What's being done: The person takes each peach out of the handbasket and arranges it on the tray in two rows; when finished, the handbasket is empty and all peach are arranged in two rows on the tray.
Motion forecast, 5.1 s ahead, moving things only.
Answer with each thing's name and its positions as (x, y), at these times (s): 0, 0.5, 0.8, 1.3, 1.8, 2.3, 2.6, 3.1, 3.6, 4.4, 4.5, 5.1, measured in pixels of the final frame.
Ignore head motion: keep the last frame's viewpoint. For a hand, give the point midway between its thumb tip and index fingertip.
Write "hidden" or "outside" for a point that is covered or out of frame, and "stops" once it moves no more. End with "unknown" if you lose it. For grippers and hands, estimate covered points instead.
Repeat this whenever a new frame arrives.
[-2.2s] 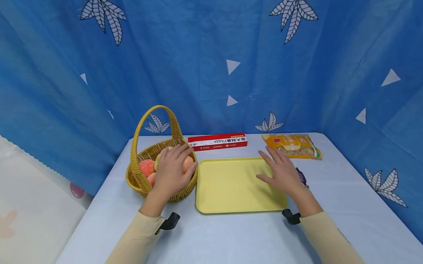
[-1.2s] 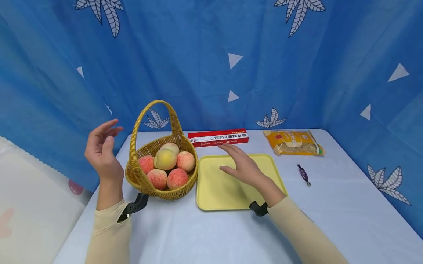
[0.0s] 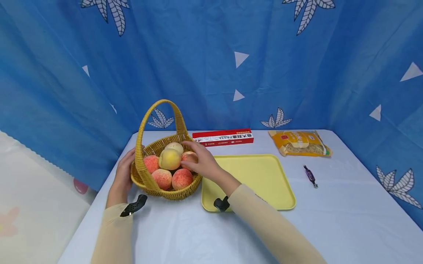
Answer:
yellow peach with pink blush: (170, 159) (171, 158) (171, 158) (170, 159) (170, 158) (178, 152) (188, 152) (211, 146) (218, 150) (218, 161) stops
right hand: (180, 153) (167, 156) (167, 157) (169, 159) (170, 157) (178, 152) (188, 150) (211, 144) (217, 147) (215, 159) stops

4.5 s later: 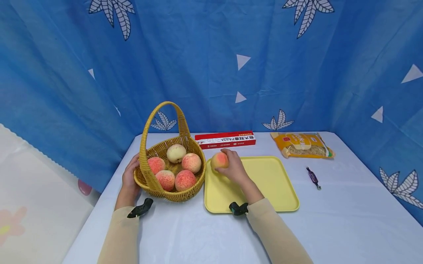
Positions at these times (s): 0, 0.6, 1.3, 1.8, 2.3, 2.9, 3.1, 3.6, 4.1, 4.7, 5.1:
pale pink peach: (191, 164) (191, 164) (191, 164) (191, 164) (191, 163) (190, 162) (190, 162) (190, 162) (190, 159) (194, 157) (199, 155)
right hand: (218, 160) (216, 160) (209, 154) (194, 157) (187, 161) (186, 161) (185, 161) (185, 160) (187, 157) (192, 154) (199, 151)

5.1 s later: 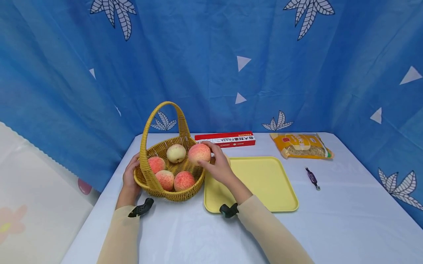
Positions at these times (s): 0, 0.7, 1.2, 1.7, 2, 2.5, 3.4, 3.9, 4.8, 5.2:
pale pink peach: (200, 155) (219, 151) (231, 150) (243, 150) (244, 155) (242, 161) (242, 164) stops
right hand: (199, 151) (222, 149) (234, 147) (244, 147) (245, 152) (244, 158) (241, 161) (240, 161) (238, 158) (235, 157)

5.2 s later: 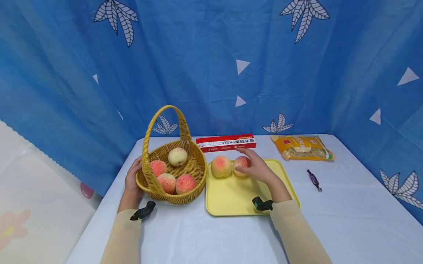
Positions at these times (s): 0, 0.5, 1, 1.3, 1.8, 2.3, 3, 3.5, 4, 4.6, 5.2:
reddish pink peach: (186, 184) (186, 184) (186, 184) (186, 184) (186, 184) (186, 184) (186, 183) (185, 181) (185, 178) (193, 172) (211, 161)
right hand: (236, 159) (217, 163) (195, 174) (186, 176) (180, 181) (180, 183) (181, 182) (181, 179) (183, 175) (193, 169) (212, 157)

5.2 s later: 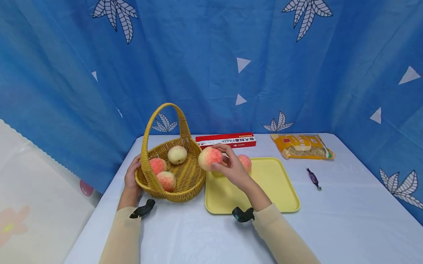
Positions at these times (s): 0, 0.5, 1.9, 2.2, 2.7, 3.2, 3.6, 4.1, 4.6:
reddish pink peach: (210, 159) (227, 153) (261, 154) (262, 158) (263, 161) stops
right hand: (212, 156) (227, 148) (258, 148) (258, 151) (258, 155) (258, 159) (261, 158) (261, 158) (259, 154)

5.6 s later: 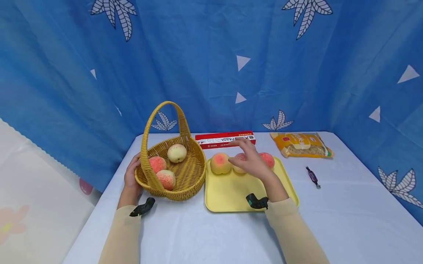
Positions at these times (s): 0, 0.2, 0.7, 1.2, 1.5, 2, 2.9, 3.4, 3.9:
pink and cream peach: (165, 180) (165, 180) (165, 180) (165, 180) (165, 180) (165, 180) (166, 179) (168, 178) (169, 167)
right hand: (228, 153) (222, 154) (204, 159) (181, 169) (171, 171) (164, 172) (164, 178) (163, 174) (167, 166)

